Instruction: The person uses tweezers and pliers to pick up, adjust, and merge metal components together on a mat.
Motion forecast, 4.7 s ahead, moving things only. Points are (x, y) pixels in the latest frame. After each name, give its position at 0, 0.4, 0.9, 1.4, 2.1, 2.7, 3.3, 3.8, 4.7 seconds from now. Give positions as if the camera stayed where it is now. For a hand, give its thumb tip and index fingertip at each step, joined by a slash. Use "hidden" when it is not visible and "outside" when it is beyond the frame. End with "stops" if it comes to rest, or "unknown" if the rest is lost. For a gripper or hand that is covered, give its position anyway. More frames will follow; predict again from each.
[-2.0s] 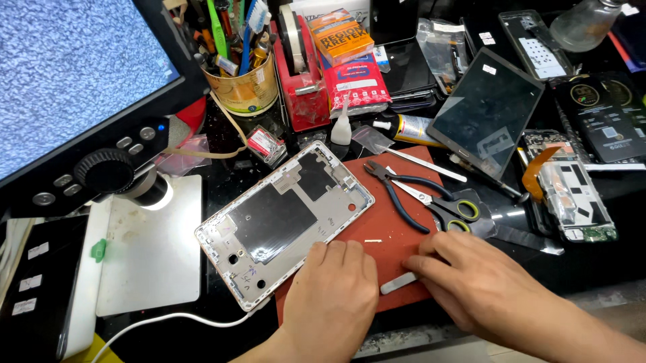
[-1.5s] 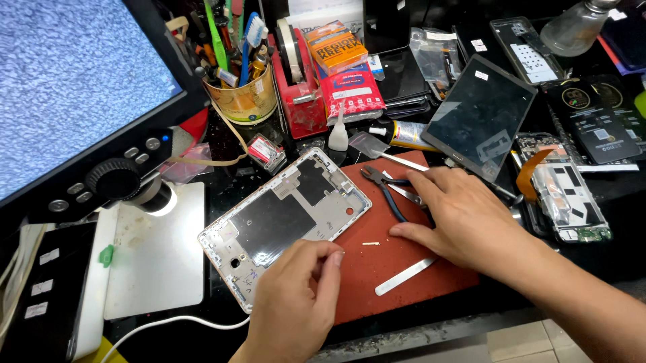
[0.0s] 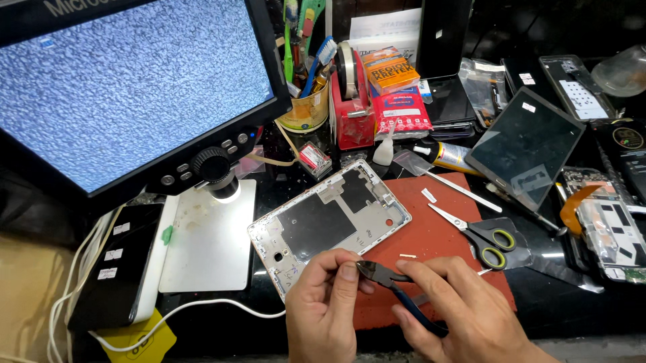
silver metal tweezers: (454, 284) (454, 284) (454, 284) (454, 284) (454, 284) (454, 284) (454, 284) (471, 275) (498, 262)
blue-handled cutting pliers: (402, 287) (402, 288) (418, 278) (459, 223) stops
small thin metal strip: (408, 256) (408, 256) (408, 256) (408, 256) (408, 256) (416, 266) (405, 273) (389, 286) (368, 284)
left hand: (349, 264)/(362, 263) (349, 265)/(362, 265) (351, 262)/(363, 259) (356, 296)/(376, 278) (394, 254)/(394, 269) (392, 263)/(396, 273) (394, 278)/(395, 267) (388, 286)/(392, 281) (368, 283)/(372, 284)
right hand: (398, 311)/(403, 263) (399, 310)/(402, 265) (412, 304)/(414, 256) (451, 246)/(459, 205) (441, 272)/(442, 261) (423, 270)/(424, 261) (418, 279)/(417, 278) (400, 291)/(403, 286) (457, 282)/(476, 261)

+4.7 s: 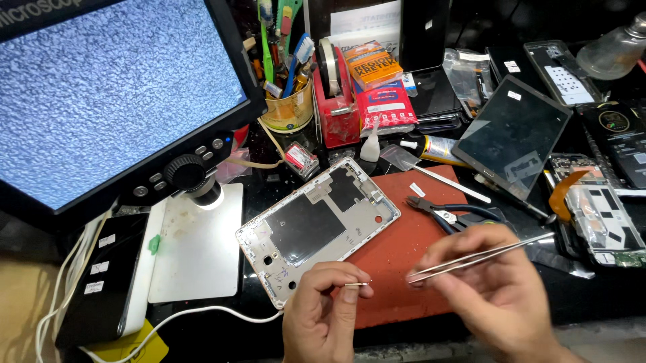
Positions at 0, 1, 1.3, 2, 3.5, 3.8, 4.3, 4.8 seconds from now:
silver metal tweezers: (480, 256) (437, 265) (436, 264) (440, 267) (448, 286) (450, 295) (437, 283) (412, 277)
small thin metal strip: (355, 284) (357, 285) (357, 286) (358, 287) (362, 294) (361, 294) (319, 289) (310, 297)
left hand: (353, 284)/(357, 285) (350, 283)/(356, 284) (352, 284)/(356, 285) (352, 284)/(356, 283) (352, 291)/(355, 290) (350, 290)/(353, 292) (313, 289)/(321, 289) (304, 293)/(310, 294)
right hand: (443, 278)/(462, 255) (396, 285)/(404, 275) (395, 284)/(403, 274) (396, 287)/(406, 274) (402, 300)/(416, 288) (401, 307)/(414, 293) (410, 291)/(410, 283) (389, 286)/(388, 280)

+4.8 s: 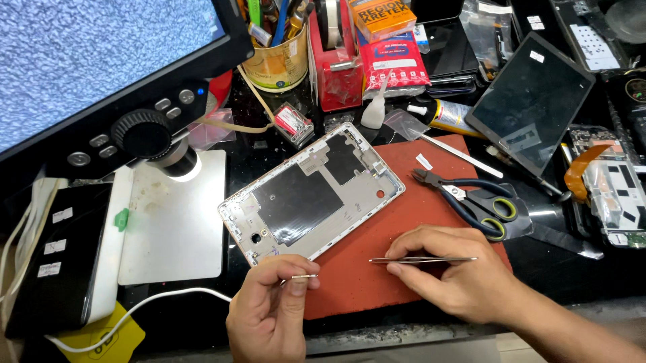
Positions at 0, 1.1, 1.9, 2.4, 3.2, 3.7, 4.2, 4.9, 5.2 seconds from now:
silver metal tweezers: (423, 260) (442, 302) (455, 345) (454, 346) (503, 312) (512, 237) (504, 243) (474, 309) (473, 309)
small thin metal strip: (304, 276) (302, 277) (305, 279) (305, 279) (357, 297) (368, 288) (388, 286) (385, 296) (385, 296)
left hand: (298, 277)/(305, 276) (296, 281)/(302, 276) (300, 282)/(305, 278) (300, 283)/(306, 279) (348, 295)/(355, 294) (357, 288)/(366, 287) (378, 287)/(387, 283) (376, 292)/(383, 288) (377, 291)/(383, 289)
right hand: (392, 266)/(391, 260) (405, 307)/(405, 301) (415, 345)/(419, 339) (413, 345)/(417, 339) (452, 314)/(458, 303) (488, 250)/(486, 235) (477, 256)/(471, 243) (421, 311)/(428, 302) (415, 311)/(421, 301)

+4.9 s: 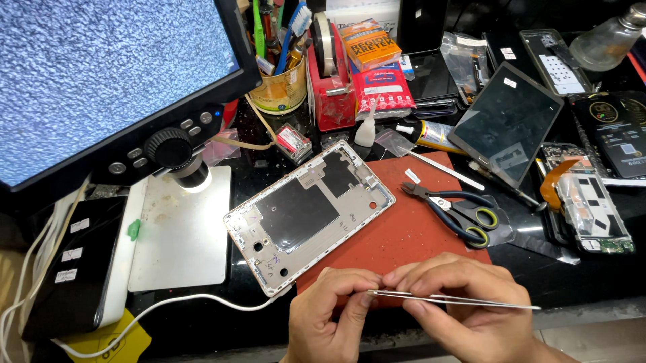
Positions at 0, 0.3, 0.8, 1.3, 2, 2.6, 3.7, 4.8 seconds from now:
silver metal tweezers: (454, 300) (453, 301) (452, 301) (451, 300) (505, 282) (437, 306) (441, 310) (498, 293)
small thin metal strip: (376, 292) (376, 292) (375, 292) (375, 291) (373, 288) (376, 291) (384, 303) (429, 269)
left hand: (368, 289)/(375, 286) (369, 288)/(374, 286) (370, 289)/(375, 287) (371, 289)/(373, 288) (367, 285)/(373, 288) (370, 288)/(374, 289) (381, 301)/(384, 296) (343, 319)/(332, 312)
right hand: (408, 305)/(414, 296) (403, 304)/(408, 295) (400, 304)/(406, 295) (399, 304)/(407, 295) (471, 276)/(440, 263) (389, 300)/(388, 288) (398, 302)/(396, 300) (444, 276)/(443, 280)

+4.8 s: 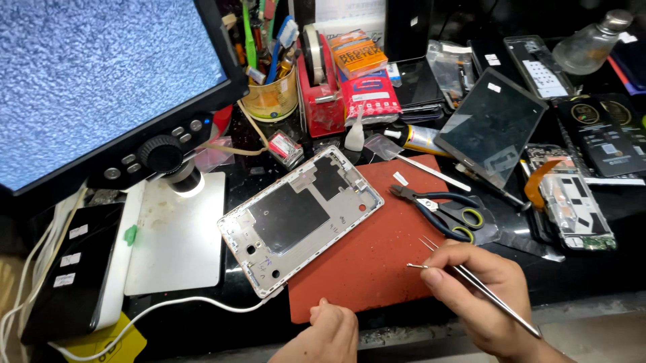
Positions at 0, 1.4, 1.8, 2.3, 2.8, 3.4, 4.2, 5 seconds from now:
silver metal tweezers: (480, 287) (453, 277) (451, 278) (463, 270) (463, 265) (457, 278) (450, 285) (428, 302)
small thin metal strip: (416, 266) (382, 246) (381, 249) (390, 246) (389, 243) (387, 250) (388, 256) (371, 274)
left hand: (335, 318)/(325, 312) (375, 247)/(368, 242) (366, 250)/(367, 247) (332, 253)/(340, 269) (373, 253)/(372, 241) (372, 253)/(375, 255) (372, 262)/(372, 252) (370, 276)/(376, 272)
right hand: (429, 273)/(429, 277) (394, 257)/(395, 259) (392, 259)/(393, 262) (403, 253)/(404, 255) (402, 251)/(401, 255) (397, 259)/(397, 263) (398, 264)/(401, 265) (383, 286)/(385, 285)

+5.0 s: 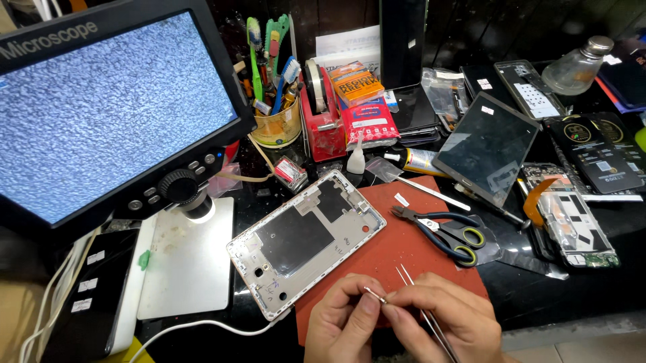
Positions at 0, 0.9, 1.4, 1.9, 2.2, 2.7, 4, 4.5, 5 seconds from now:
silver metal tweezers: (430, 322) (440, 306) (439, 311) (445, 286) (444, 296) (437, 302) (454, 289) (446, 293) (443, 293)
small thin metal strip: (374, 294) (385, 336) (390, 346) (384, 294) (377, 287) (370, 285) (363, 295) (361, 292) (359, 291)
left hand: (374, 297)/(380, 293) (385, 332)/(387, 343) (386, 342)/(395, 350) (376, 305)/(394, 308) (383, 292)/(379, 278) (373, 287)/(375, 284) (363, 292)/(363, 290) stops
right hand: (386, 306)/(388, 305) (396, 313)/(380, 319) (396, 330)/(392, 335) (399, 288)/(394, 295) (391, 283)/(385, 291) (386, 284)/(383, 290) (403, 298)/(413, 279) (392, 297)/(410, 288) (388, 295)/(404, 287)

